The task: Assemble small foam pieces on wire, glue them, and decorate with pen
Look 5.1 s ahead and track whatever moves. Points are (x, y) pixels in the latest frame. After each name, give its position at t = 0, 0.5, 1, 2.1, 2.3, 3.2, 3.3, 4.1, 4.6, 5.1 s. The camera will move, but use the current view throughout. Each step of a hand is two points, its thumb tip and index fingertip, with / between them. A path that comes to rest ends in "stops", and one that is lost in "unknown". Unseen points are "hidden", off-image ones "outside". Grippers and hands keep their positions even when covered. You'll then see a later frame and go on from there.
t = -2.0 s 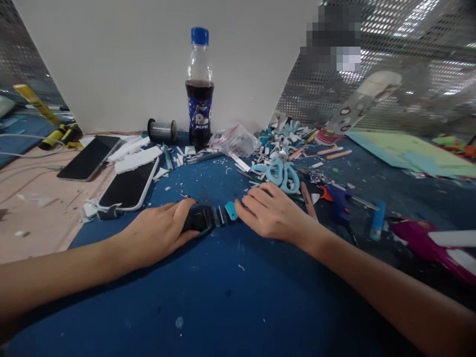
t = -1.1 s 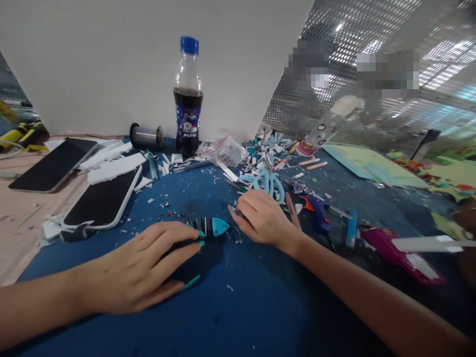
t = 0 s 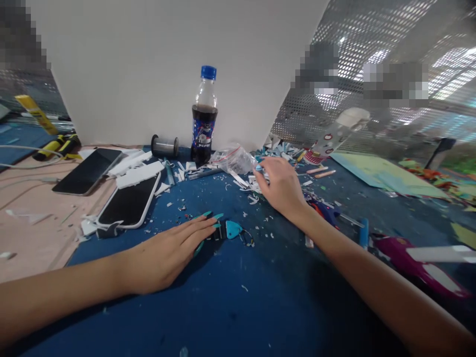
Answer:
gray-blue marker pen: (204, 174) (204, 174) (204, 174) (211, 168) (215, 176) (257, 268) (255, 299) (271, 272) (279, 257) (269, 213)
light blue marker pen: (259, 168) (257, 172) (260, 174) (253, 183) stops
left hand: (192, 249)/(220, 230) (187, 243)/(204, 213) (190, 230)/(202, 210) (202, 178)/(201, 167) unknown
right hand: (256, 171)/(254, 169) (265, 161)/(260, 161) (262, 162)/(254, 159) (250, 184)/(257, 211) (239, 203)/(246, 221) (212, 259)/(241, 274) (207, 286)/(230, 292) (240, 275)/(283, 306) (253, 240)/(271, 252) (245, 202)/(254, 226)

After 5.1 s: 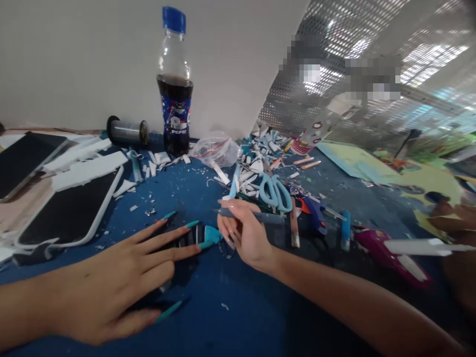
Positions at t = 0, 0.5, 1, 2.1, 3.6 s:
black and blue foam fish keychain: (196, 235) (194, 234) (191, 231) (192, 230) (185, 232)
gray-blue marker pen: (253, 216) (232, 199) (235, 198) (228, 203) (217, 211)
left hand: (166, 305)/(169, 282) (150, 295)/(156, 289) (186, 244)/(175, 228) (186, 238)/(168, 221) (186, 241)/(178, 232)
right hand: (224, 203)/(236, 231) (209, 191)/(216, 194) (222, 178)/(220, 197) (204, 207)/(208, 224) (205, 204)/(206, 213)

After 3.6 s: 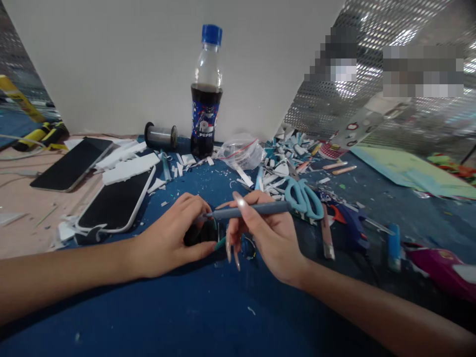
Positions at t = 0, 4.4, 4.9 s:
gray-blue marker pen: (249, 210) (236, 187) (236, 187)
light blue marker pen: (260, 178) (262, 196) (268, 282)
left hand: (213, 240)/(206, 230) (174, 297)/(191, 259) (214, 301)/(213, 304)
right hand: (238, 202)/(237, 212) (260, 226)/(267, 207) (211, 274)/(231, 321)

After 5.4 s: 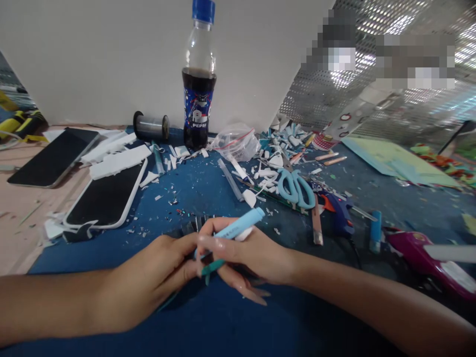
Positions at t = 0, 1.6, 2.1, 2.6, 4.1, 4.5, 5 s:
black and blue foam fish keychain: (195, 224) (195, 224) (195, 224) (195, 224) (209, 216) stops
light blue marker pen: (234, 230) (217, 349) (215, 350) hidden (259, 199) stops
left hand: (205, 258)/(204, 272) outside/(188, 342) (197, 349)/(195, 337) (192, 296)/(190, 285) (195, 255)/(184, 257) (196, 253)/(185, 251) (194, 251)/(186, 252)
right hand: (203, 236)/(206, 251) (216, 345)/outside unknown

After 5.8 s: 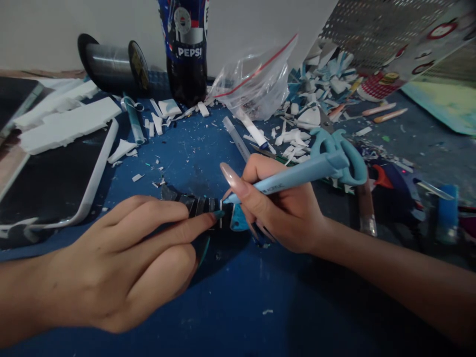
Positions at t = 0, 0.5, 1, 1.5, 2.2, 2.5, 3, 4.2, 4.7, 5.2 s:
black and blue foam fish keychain: (209, 207) (210, 206) (215, 221) (213, 216) stops
light blue marker pen: (289, 178) (312, 178) hidden hidden hidden (283, 354) hidden (297, 151) (294, 148) (292, 146)
dark teal marker pen: (134, 120) (134, 120) (134, 120) (134, 120) (134, 120) (134, 120) (134, 120) hidden hidden (247, 221)
left hand: (191, 258)/(177, 262) (191, 253)/(176, 259) (179, 223)/(198, 211) (183, 279)/(188, 229) (171, 310)/(186, 258) outside/(182, 290) unknown
right hand: (231, 181)/(252, 206) (242, 176)/(254, 206) unknown

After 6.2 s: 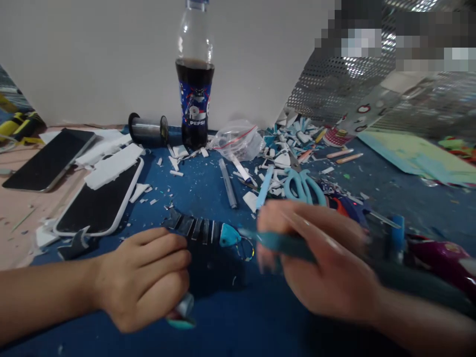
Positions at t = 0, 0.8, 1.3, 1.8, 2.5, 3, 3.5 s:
dark teal marker pen: (290, 246) (262, 194) (256, 199) (255, 200) (257, 202) (263, 203) (259, 207)
translucent pen cap: (184, 304) (198, 289) (199, 293) (199, 292) (199, 291) (198, 291) (197, 305)
left hand: (178, 289)/(178, 279) (191, 304)/(187, 277) (189, 304)/(189, 279) (190, 299)/(189, 278) (191, 294)/(188, 278) (190, 296)/(187, 278) (185, 304)/(182, 285)
right hand: (269, 200)/(257, 227) (225, 194)/(229, 205) (218, 203)/(232, 219) (215, 206)/(233, 220) (219, 207)/(236, 222) (222, 207)/(241, 224) (217, 215)/(238, 227)

